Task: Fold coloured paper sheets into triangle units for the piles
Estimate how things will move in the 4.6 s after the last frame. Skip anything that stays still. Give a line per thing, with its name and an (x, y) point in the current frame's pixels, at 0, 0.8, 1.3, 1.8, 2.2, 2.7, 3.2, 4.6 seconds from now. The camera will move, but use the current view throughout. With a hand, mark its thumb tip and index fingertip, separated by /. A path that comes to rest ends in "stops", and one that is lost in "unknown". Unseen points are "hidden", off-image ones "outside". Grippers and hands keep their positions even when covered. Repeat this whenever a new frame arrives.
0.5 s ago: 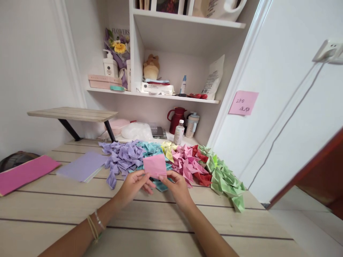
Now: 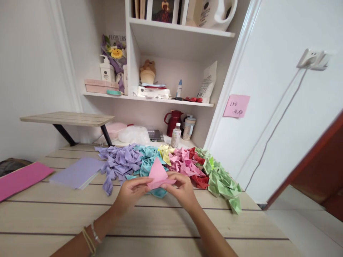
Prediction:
light pink folding paper: (158, 176) (154, 179) (156, 184) (155, 188) (151, 193) (156, 186) (153, 183) (152, 184)
left hand: (151, 188)/(152, 180) (149, 182)/(146, 178) (149, 183)/(148, 177) (148, 180)/(149, 176) (150, 184)/(151, 180) (151, 185)/(149, 182) (152, 190)/(152, 178) (150, 185)/(152, 182)
right hand: (162, 187)/(164, 186) (162, 181)/(163, 173) (163, 180)/(160, 184) (161, 186)/(157, 181) (161, 190)/(156, 184) (164, 179)/(166, 176) (160, 186)/(157, 178) (156, 188)/(154, 185)

